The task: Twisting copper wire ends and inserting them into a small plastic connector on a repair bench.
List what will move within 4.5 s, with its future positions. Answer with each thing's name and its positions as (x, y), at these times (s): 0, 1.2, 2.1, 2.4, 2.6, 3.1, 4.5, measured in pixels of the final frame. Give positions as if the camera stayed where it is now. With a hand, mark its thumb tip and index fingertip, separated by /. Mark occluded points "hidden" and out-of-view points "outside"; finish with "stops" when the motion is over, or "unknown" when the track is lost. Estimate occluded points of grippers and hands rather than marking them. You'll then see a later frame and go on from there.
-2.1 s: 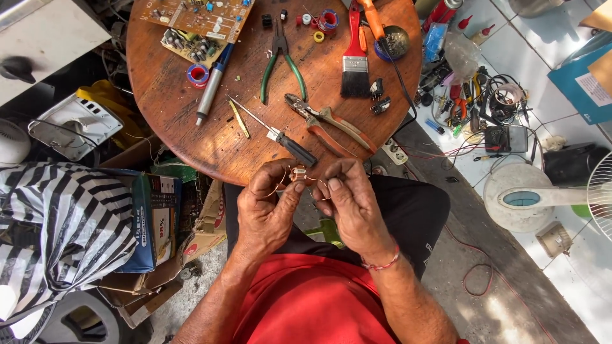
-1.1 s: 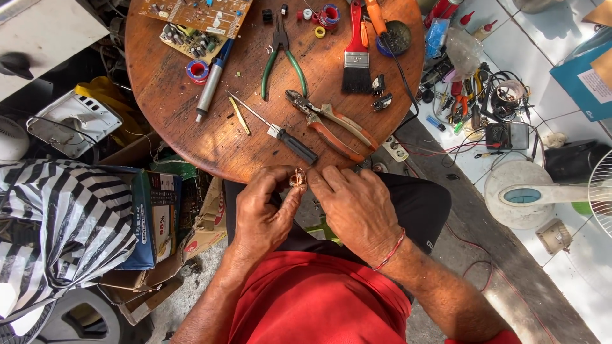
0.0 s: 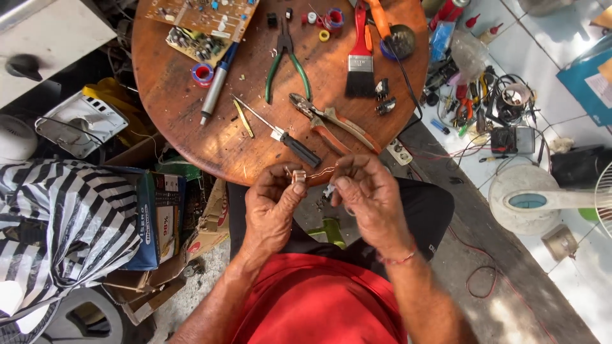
small white coil wound with copper wire: (298, 177) (293, 181) (298, 189) (298, 186) (296, 185) (300, 193) (255, 161)
left hand: (300, 183)/(299, 170) (283, 182)/(300, 181) (299, 190)/(307, 190) (299, 189)/(309, 191) (296, 188)/(305, 189) (298, 197)/(312, 178) (257, 167)/(259, 151)
right hand: (340, 183)/(337, 167) (332, 167)/(317, 156) (311, 193)/(299, 186) (310, 186)/(296, 178) (307, 183)/(297, 180) (327, 211)/(308, 212) (316, 140)/(327, 111)

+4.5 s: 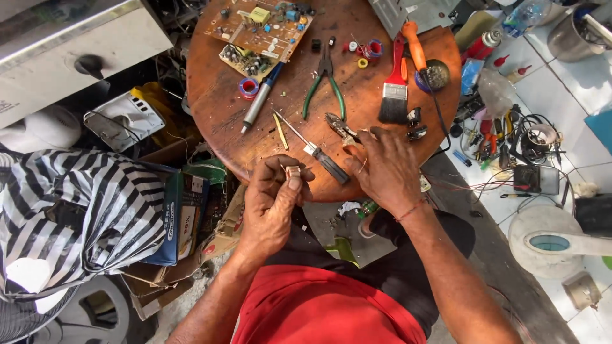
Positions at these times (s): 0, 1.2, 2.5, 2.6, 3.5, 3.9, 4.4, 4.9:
small white coil wound with copper wire: (293, 172) (304, 171) (282, 137) (283, 138) (308, 167) (296, 173) (308, 177) (329, 187)
orange-handled cutting pliers: (360, 145) (349, 196) (361, 141) (364, 140) (372, 188) (356, 146) stops
left hand: (294, 178)/(297, 163) (312, 178)/(303, 162) (286, 137)/(286, 135) (289, 140)/(285, 134) (314, 171)/(311, 150) (305, 181)/(300, 159) (315, 185)/(311, 170) (336, 199)/(331, 173)
right hand: (346, 158)/(359, 132) (346, 213)/(344, 172) (366, 163)/(358, 142) (361, 169)/(356, 145) (374, 201)/(374, 163) (348, 161)/(356, 129) (330, 188)/(323, 147) (349, 191)/(344, 186)

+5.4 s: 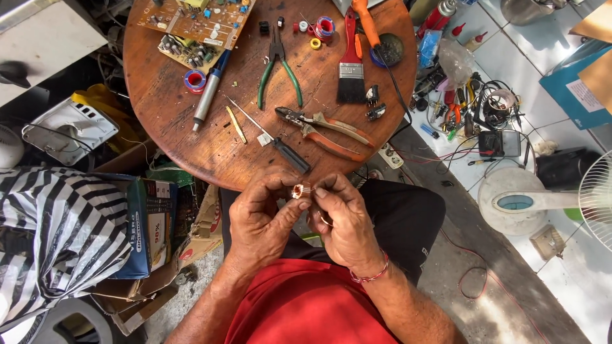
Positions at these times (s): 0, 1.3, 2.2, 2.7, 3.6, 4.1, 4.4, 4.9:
small white coil wound with copper wire: (298, 191) (303, 203) (309, 203) (306, 192) (302, 198) (298, 195) stops
left hand: (306, 198)/(294, 178) (308, 210)/(304, 187) (315, 214)/(303, 189) (306, 200)/(306, 180) (306, 205)/(303, 186) (310, 210)/(297, 178) (306, 206)/(297, 179) (301, 205)/(294, 178)
right hand: (320, 191)/(315, 193) (315, 202)/(305, 204) (317, 201)/(313, 200) (316, 186)/(312, 184) (311, 188)/(308, 184) stops

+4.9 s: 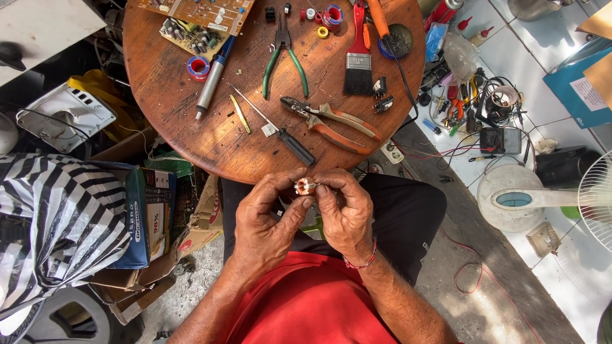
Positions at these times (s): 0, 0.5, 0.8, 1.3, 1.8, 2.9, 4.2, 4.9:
small white coil wound with copper wire: (304, 186) (305, 190) (302, 192) (295, 188) (295, 191) (302, 184) (314, 193) (305, 204)
left hand: (308, 197)/(302, 169) (309, 195)/(306, 177) (303, 200)/(304, 185) (300, 196)/(296, 174) (299, 196)/(300, 180) (305, 193)/(300, 177) (338, 201)/(324, 187) (323, 217)/(301, 197)
right hand: (318, 182)/(314, 179) (319, 185)/(312, 186) (309, 192)/(308, 194) (311, 192)/(305, 180) (309, 190)/(300, 190) (326, 186)/(326, 187) (342, 199)/(346, 173) (341, 177)/(349, 166)

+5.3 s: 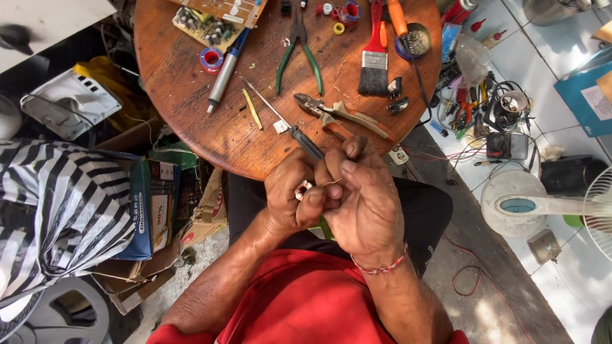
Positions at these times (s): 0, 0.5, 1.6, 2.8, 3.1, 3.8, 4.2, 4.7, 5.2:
small white coil wound with copper wire: (303, 190) (285, 177) (276, 153) (271, 151) (271, 152) (270, 149) (269, 143) (262, 142) (259, 135)
orange-handled cutting pliers: (339, 118) (339, 118) (332, 120) (327, 177) (324, 177) (321, 174) (315, 174) (309, 169) (306, 177)
left hand: (315, 191)/(314, 187) (311, 189)/(283, 169) (281, 156)/(283, 140) (277, 158)/(272, 143) (277, 156)/(272, 144) (275, 153)/(271, 141) (271, 146)/(271, 134) (274, 144)/(265, 135) (254, 139)/(258, 125)
right hand: (342, 168)/(352, 157) (307, 173)/(300, 180) (335, 149)/(345, 115) (332, 199)/(337, 160) (332, 200)/(337, 160) (334, 199)/(330, 154) (315, 204)/(306, 179) (311, 200)/(299, 178) (310, 208)/(301, 201)

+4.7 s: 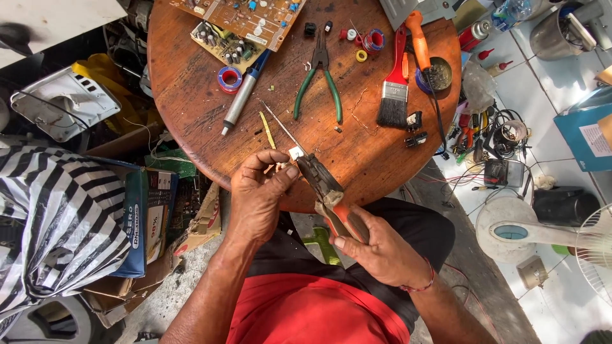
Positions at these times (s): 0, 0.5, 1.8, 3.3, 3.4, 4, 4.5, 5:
small white coil wound with copper wire: (283, 167) (283, 164) (267, 169) (350, 225) (349, 225) (347, 220) (354, 220) (348, 217)
orange-handled cutting pliers: (333, 204) (330, 212) (340, 148) (368, 166) stops
left hand: (296, 170)/(286, 160) (278, 168)/(282, 152) (269, 180)/(260, 156) (357, 240)/(347, 214) (349, 237)/(336, 213) (351, 227)/(349, 216) (348, 224)/(355, 209) (349, 221)/(354, 204)
right hand: (333, 238)/(320, 209) (333, 247)/(320, 234) (340, 165)/(349, 146) (361, 232)/(374, 220) (355, 235)/(378, 211) (356, 228)/(353, 218) (364, 254)/(363, 245) (366, 263)/(356, 256)

